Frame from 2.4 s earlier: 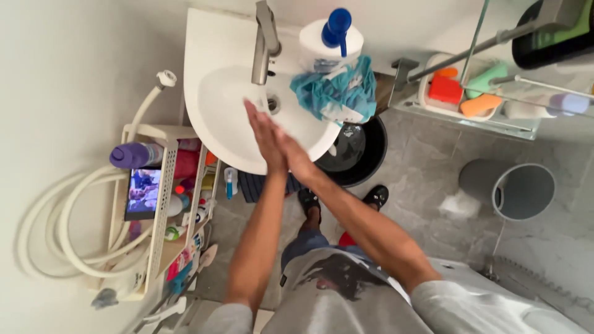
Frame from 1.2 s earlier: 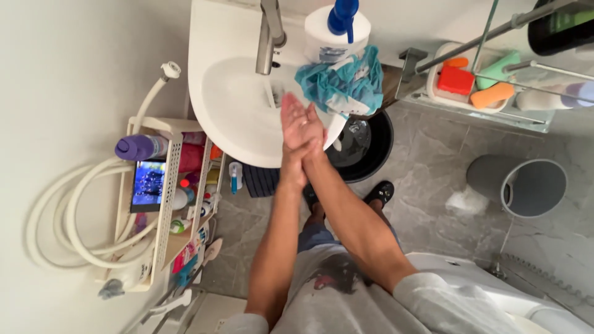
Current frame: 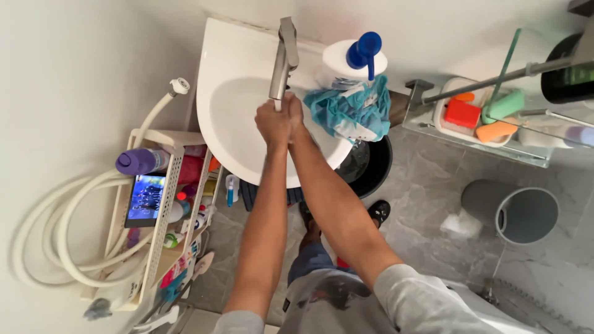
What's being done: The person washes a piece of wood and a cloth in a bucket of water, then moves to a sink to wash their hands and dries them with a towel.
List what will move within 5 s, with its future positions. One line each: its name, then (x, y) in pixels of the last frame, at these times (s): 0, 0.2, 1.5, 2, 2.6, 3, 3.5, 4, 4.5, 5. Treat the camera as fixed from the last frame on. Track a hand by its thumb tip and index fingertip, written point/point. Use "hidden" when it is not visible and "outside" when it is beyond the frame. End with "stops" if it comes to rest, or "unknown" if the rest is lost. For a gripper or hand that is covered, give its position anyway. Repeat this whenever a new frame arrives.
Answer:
left hand: (287, 95)/(282, 109) (278, 90)/(276, 94) (264, 111)/(258, 101) (282, 100)/(288, 108) (247, 118)/(247, 114) (287, 103)/(292, 102) (246, 107)/(237, 99) (280, 98)/(288, 103) (282, 110)/(285, 100) (291, 104)/(290, 104)
right hand: (287, 91)/(276, 97) (283, 97)/(266, 102) (253, 91)/(254, 105) (291, 109)/(287, 106) (253, 111)/(262, 117) (291, 118)/(288, 133) (256, 102)/(265, 107) (297, 104)/(297, 126) (290, 104)/(281, 96) (297, 96)/(285, 97)

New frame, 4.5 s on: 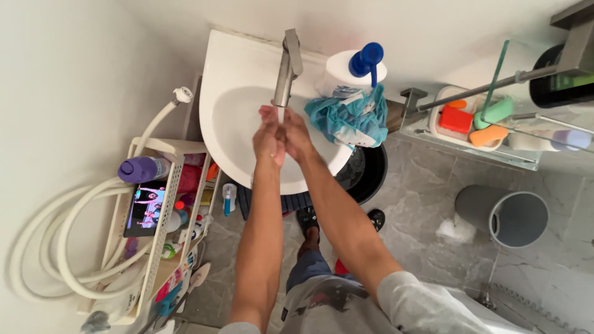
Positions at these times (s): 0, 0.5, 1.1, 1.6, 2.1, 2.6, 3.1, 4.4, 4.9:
metal faucet lever: (293, 52) (293, 52) (293, 52) (267, 43) (276, 38) (276, 38) hidden hidden hidden
left hand: (274, 120)/(276, 110) (282, 114)/(281, 114) (300, 66)/(265, 37) (263, 61)/(245, 58) (284, 161)/(263, 143) (263, 278)/(252, 274) outside outside outside
right hand: (281, 114)/(273, 106) (288, 107)/(276, 108) (259, 108)/(258, 104) (277, 139)/(274, 139) (282, 160)/(274, 136) (255, 274)/(249, 280) outside outside outside

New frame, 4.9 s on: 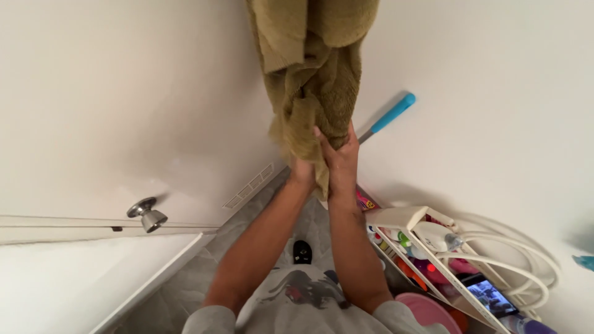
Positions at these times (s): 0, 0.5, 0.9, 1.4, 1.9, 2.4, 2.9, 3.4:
olive green towel: (314, 74) (298, 54) (278, 58) (272, 47) (274, 21) stops
left hand: (315, 126)/(310, 103) (330, 138)/(332, 131) (286, 117)/(269, 91) (275, 94)/(277, 98) (259, 143)/(231, 112) (226, 184)/(215, 165) (202, 189)/(195, 170) (205, 187)/(199, 169)
right hand: (315, 131)/(332, 108) (338, 100)/(335, 80) (317, 114)/(294, 97) (289, 105)/(284, 103) (295, 145)/(306, 122) (291, 163)/(280, 150) (278, 164)/(266, 151) (280, 159)/(269, 147)

